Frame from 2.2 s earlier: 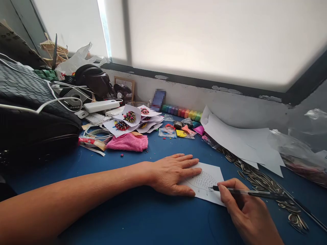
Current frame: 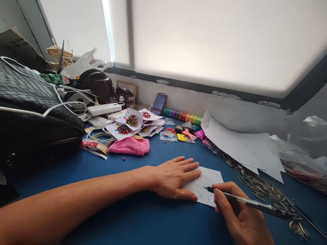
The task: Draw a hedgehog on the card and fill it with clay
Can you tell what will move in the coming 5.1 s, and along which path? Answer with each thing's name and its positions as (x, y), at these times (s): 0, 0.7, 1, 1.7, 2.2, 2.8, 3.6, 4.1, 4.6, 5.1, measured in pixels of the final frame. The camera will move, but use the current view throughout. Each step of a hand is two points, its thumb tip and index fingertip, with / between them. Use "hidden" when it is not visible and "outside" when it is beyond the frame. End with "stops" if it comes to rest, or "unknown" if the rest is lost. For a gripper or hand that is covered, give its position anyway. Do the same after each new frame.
black and clear pen: (245, 201) (239, 197) (237, 196) (236, 197) (243, 198) (239, 198) (239, 198) (244, 197) (241, 197) (242, 198)
right hand: (215, 190)/(214, 191) (212, 189)/(212, 195) (211, 190)/(210, 194) (209, 190)/(209, 195) (215, 188)/(215, 194) (213, 189)/(212, 197) (212, 190)/(212, 199) (216, 191)/(216, 196) (215, 189)/(214, 197) (215, 190)/(215, 199)

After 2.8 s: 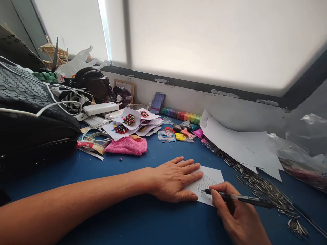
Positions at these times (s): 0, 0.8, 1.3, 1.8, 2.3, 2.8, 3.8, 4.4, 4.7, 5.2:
black and clear pen: (238, 198) (238, 198) (243, 197) (240, 198) (240, 199) (245, 199) (247, 198) (246, 199) (246, 199) (252, 198)
right hand: (211, 189)/(211, 197) (210, 190)/(210, 199) (215, 191)/(214, 196) (213, 189)/(212, 197) (213, 190)/(213, 199) (216, 190)/(216, 196) (219, 189)/(220, 201) (218, 189)/(219, 200) (219, 190)/(219, 201) (223, 188)/(223, 202)

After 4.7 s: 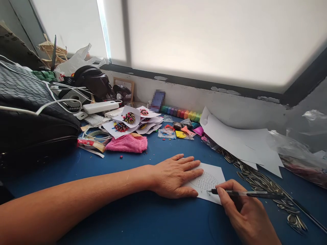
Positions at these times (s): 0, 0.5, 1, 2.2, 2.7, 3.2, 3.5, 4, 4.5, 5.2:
black and clear pen: (246, 193) (252, 192) (248, 193) (255, 187) (248, 187) (249, 169) stops
white card with hedgehog drawing: (205, 182) (205, 182) (205, 182) (203, 177) (202, 177) (203, 178) (204, 179) (201, 178) (204, 178) (215, 183)
right hand: (219, 186)/(219, 197) (223, 184)/(223, 198) (220, 185)/(221, 197) (237, 181)/(258, 203) (239, 187)/(262, 207) unknown

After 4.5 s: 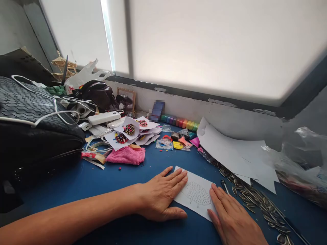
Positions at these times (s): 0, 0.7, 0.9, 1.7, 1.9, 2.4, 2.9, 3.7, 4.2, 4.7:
white card with hedgehog drawing: (194, 193) (204, 198) (202, 197) (197, 196) stops
left hand: (188, 219)/(189, 180) (205, 203)/(203, 176) (202, 205)/(203, 180) (188, 189)/(192, 173) unknown
right hand: (207, 210)/(209, 189) (208, 211)/(209, 191) (208, 209)/(209, 190) (233, 194)/(229, 193) (231, 196)/(238, 211) (225, 201)/(235, 221) (228, 205)/(240, 224) (227, 207)/(232, 216) unknown

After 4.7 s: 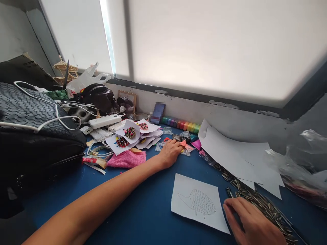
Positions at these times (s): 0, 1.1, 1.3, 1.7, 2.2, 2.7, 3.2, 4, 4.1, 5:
small bag of yellow clay: (184, 151) (187, 158) (188, 162) (196, 179) (198, 185) (201, 189) (201, 191) (200, 191) (200, 191) (209, 189)
left hand: (185, 155)/(185, 149) (184, 153)/(185, 152) (187, 158)/(188, 157) (201, 170)/(199, 172) (203, 181)/(199, 180) (209, 189)/(199, 187) (205, 188)/(201, 190) (203, 192)/(202, 185) (201, 188)/(202, 183) (209, 192)/(199, 197)

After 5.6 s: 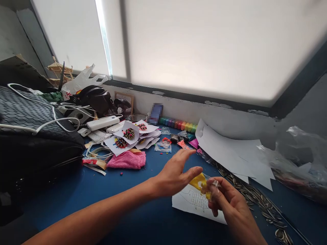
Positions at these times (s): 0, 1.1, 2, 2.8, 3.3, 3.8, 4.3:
small bag of yellow clay: (202, 184) (199, 183) (200, 182) (197, 185) (196, 184) (197, 183) (188, 168)
small piece of yellow clay: hidden hidden hidden hidden (204, 190) (204, 193) (218, 184)
left hand: (203, 171)/(201, 161) (208, 178)/(200, 179) (208, 184)/(200, 184) (214, 187)/(200, 183) (211, 190)/(198, 182) (201, 188)/(196, 178) (198, 170)/(187, 166)
right hand: (209, 181)/(206, 185) (203, 187)/(200, 180) (204, 186)/(200, 184) (200, 193)/(200, 196) (200, 192)/(199, 191) (203, 194)/(201, 194) (216, 179)/(211, 178)

